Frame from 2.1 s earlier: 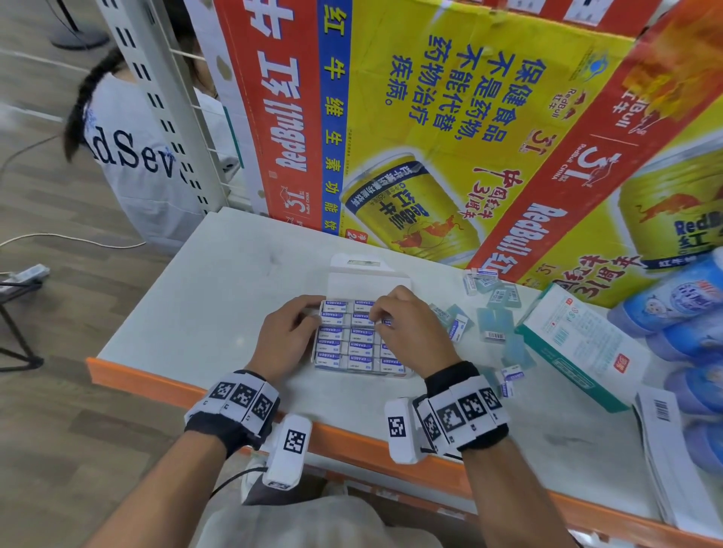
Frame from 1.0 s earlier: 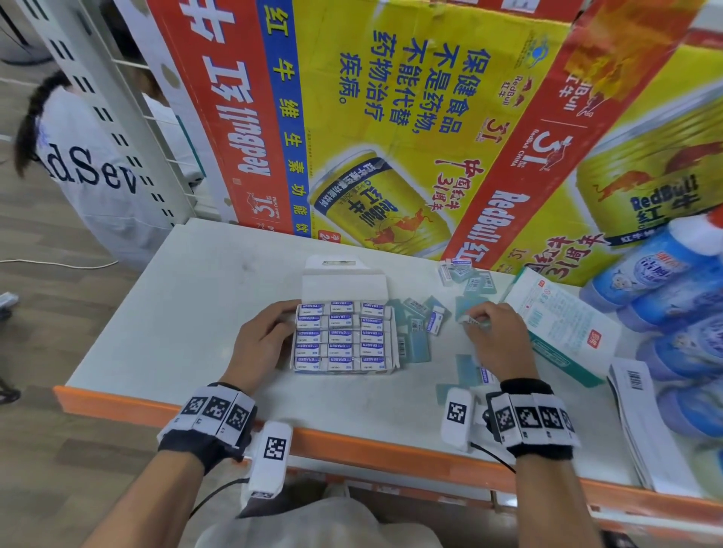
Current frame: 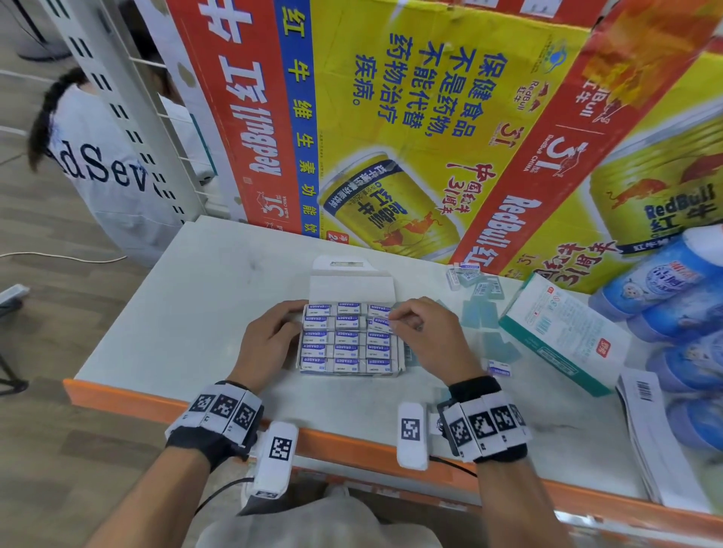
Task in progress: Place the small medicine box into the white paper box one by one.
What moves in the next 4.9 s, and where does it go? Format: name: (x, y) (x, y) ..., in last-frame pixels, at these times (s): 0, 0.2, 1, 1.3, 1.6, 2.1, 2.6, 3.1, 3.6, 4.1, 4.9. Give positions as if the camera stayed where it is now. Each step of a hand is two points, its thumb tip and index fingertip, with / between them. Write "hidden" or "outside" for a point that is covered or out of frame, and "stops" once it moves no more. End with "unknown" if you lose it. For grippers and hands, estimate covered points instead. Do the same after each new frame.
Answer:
small white and blue medicine box: (499, 368) (499, 368) (498, 367) (498, 367) (486, 343) (357, 335) (332, 336) (330, 336) hidden hidden hidden
small white and blue medicine box: (443, 324) (443, 324) (443, 324) (443, 324) (443, 324) (443, 324) (443, 324) (443, 324) (443, 324) (444, 326) (375, 332)
right hand: (393, 322)/(390, 319) (394, 327)/(390, 322) (499, 357)/(478, 341) (488, 374)/(481, 357) (466, 340)/(468, 324) (368, 338)/(366, 333) (334, 341)/(334, 339) (331, 332)/(326, 329) (461, 308)/(451, 300) (445, 332)/(444, 306) (381, 337)/(385, 325)

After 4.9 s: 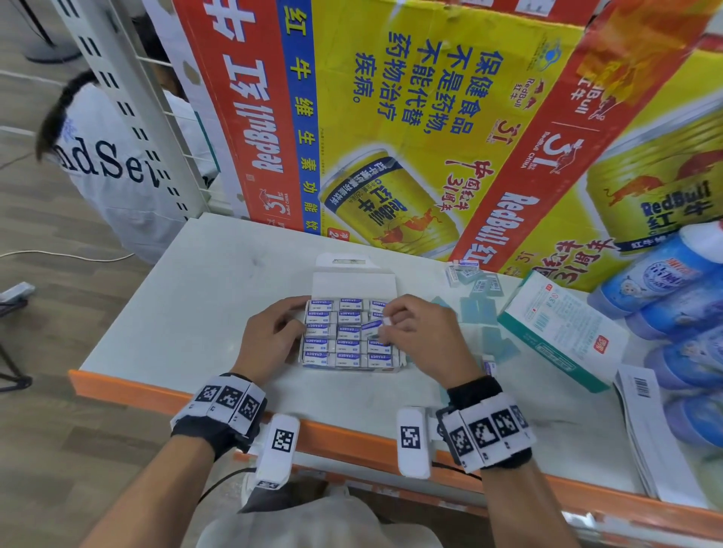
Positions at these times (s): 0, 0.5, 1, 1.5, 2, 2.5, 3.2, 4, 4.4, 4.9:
small white and blue medicine box: (374, 325) (358, 328) (349, 329) hidden hidden hidden hidden hidden hidden hidden
small white and blue medicine box: (453, 276) (453, 276) (453, 276) (453, 278) (455, 283) (446, 276) (424, 290) (429, 289) (428, 288) (389, 329)
right hand: (380, 331)/(384, 319) (359, 330)/(362, 326) (373, 323)/(369, 332) (453, 284)/(445, 271) (445, 290)/(449, 284) (448, 284)/(445, 276) (430, 288)/(426, 282) (419, 297)/(418, 277) (424, 296)/(418, 270) (389, 336)/(383, 321)

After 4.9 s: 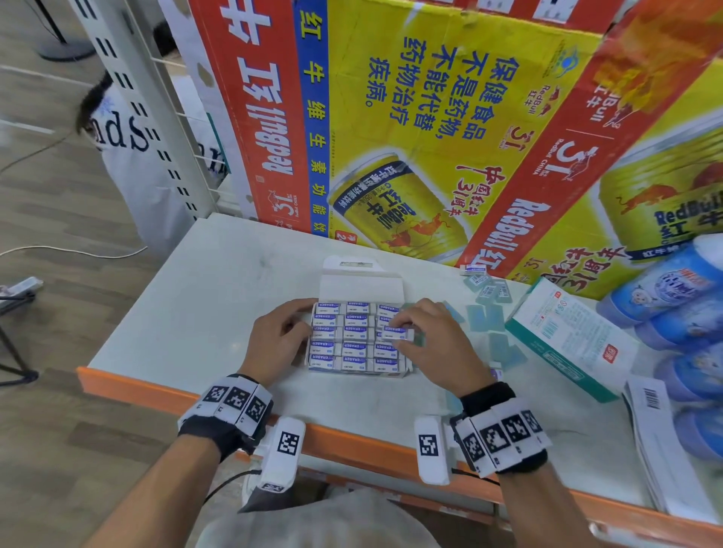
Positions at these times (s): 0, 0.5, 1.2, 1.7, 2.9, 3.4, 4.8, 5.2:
small white and blue medicine box: (476, 269) (476, 269) (470, 273) (464, 278) (402, 312) (332, 345) hidden hidden
right hand: (395, 341)/(390, 325) (389, 340)/(386, 334) (471, 283)/(465, 272) (469, 284)/(455, 284) (409, 316)/(412, 308) (329, 347)/(338, 343) (492, 385)/(486, 358) (487, 369)/(499, 356)

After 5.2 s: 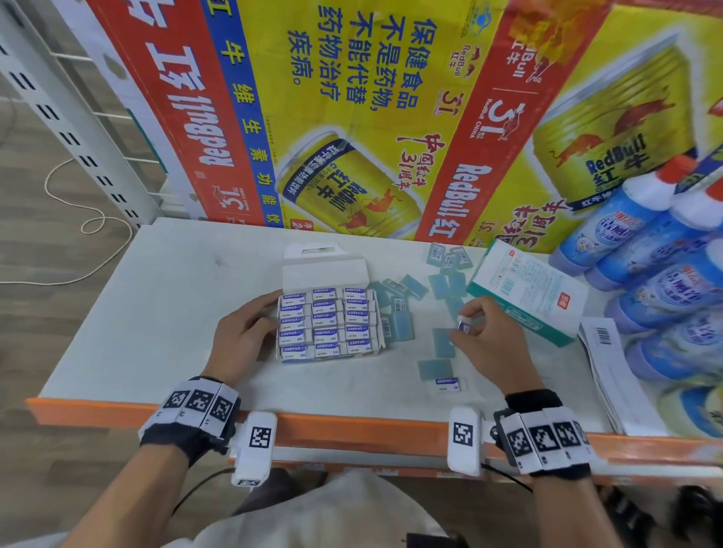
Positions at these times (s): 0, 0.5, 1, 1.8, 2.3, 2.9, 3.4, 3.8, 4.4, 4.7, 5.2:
small white and blue medicine box: (464, 325) (379, 319) (332, 332) (351, 333) hidden hidden hidden hidden hidden hidden hidden
small white and blue medicine box: (447, 384) (447, 384) (447, 384) (447, 384) (447, 384) (448, 379) (392, 323) (362, 329) (360, 327) (359, 329) hidden
left hand: (272, 320)/(290, 296) (272, 320)/(288, 295) (271, 320)/(287, 294) (276, 322)/(284, 299) (275, 320)/(284, 298) (272, 320)/(282, 297) (270, 320)/(283, 297) (271, 320)/(283, 297) (271, 319)/(282, 300) (255, 313)/(274, 294) (250, 309)/(269, 289)
right hand: (453, 332)/(462, 318) (378, 324)/(378, 317) (333, 339)/(335, 325) (345, 334)/(333, 327) (451, 360)/(433, 350) (442, 391)/(441, 379) (391, 332)/(386, 319) (371, 334)/(361, 325) (368, 321)/(362, 313) (383, 314)/(377, 302) (374, 293)/(371, 274)

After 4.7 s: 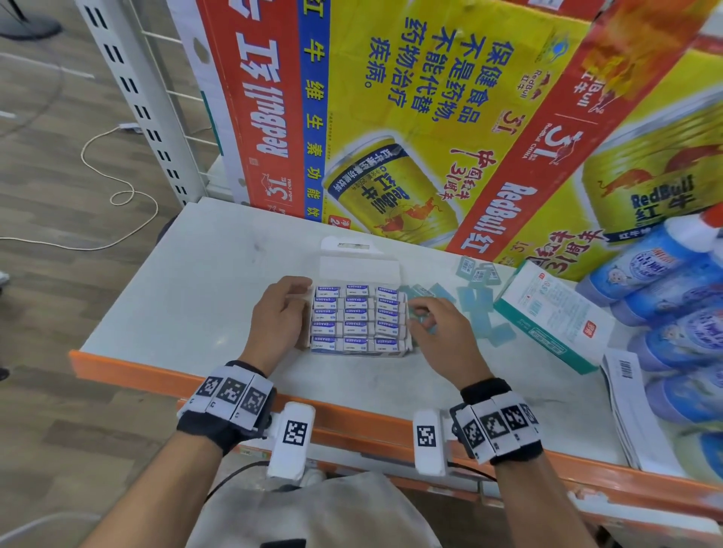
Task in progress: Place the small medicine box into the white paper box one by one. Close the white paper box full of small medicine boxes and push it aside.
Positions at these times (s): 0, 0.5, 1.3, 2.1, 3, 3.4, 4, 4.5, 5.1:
white paper box with blue print: (357, 318) (357, 315) (360, 314) (358, 323) (358, 323) (360, 322) (361, 321) (308, 287) (355, 232)
left hand: (289, 300)/(309, 285) (285, 296)/(305, 279) (317, 299)/(325, 275) (319, 345)/(338, 311) (338, 336)/(337, 304) (334, 349)/(334, 328) (333, 351)/(335, 338) (272, 314)/(278, 296) (311, 257)/(326, 244)
right hand: (413, 318)/(408, 305) (406, 297)/(403, 278) (400, 275)/(399, 286) (399, 331)/(386, 315) (381, 335)/(375, 309) (382, 346)/(375, 334) (387, 351)/(397, 327) (337, 319)/(342, 302) (379, 264)/(379, 249)

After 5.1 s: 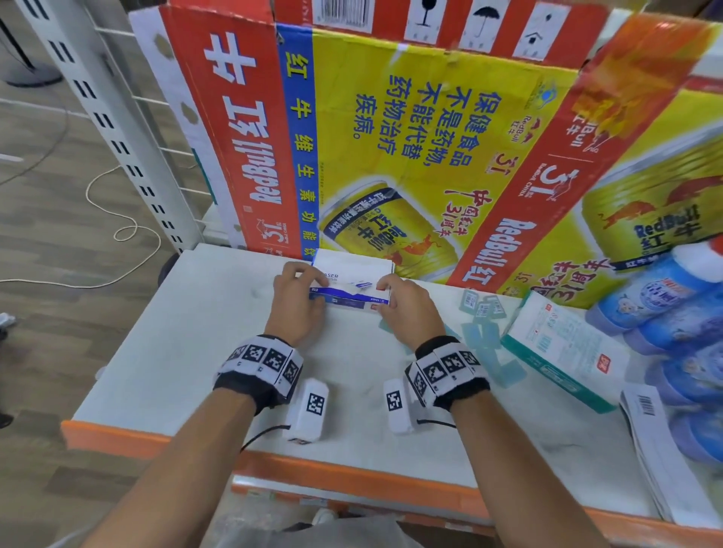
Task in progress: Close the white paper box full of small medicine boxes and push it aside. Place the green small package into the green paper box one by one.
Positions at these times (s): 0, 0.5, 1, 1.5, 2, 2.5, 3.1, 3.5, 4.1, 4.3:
green and white paper box: (566, 350) (566, 350) (562, 342) (522, 336) (414, 315) (331, 346) (336, 381) (359, 370) (343, 372) (367, 364)
bunch of small green packages: (432, 354) (435, 357) (432, 374) (418, 377) (418, 377) (418, 377) hidden hidden (417, 353) (449, 347)
left hand: (309, 301)/(324, 287) (408, 323)/(417, 315) (435, 342)/(439, 331) (459, 322)/(471, 269) (355, 282)/(354, 286) (266, 329)/(260, 351) (306, 332)/(292, 309) (313, 315)/(315, 300) (290, 342)/(296, 309) (318, 348)/(323, 316)
right hand: (379, 305)/(378, 289) (489, 321)/(490, 304) (536, 375)/(560, 316) (502, 352)/(514, 291) (452, 308)/(449, 271) (399, 356)/(390, 322) (370, 336)/(369, 302) (379, 311)/(368, 284) (413, 353)/(390, 330) (464, 355)/(433, 337)

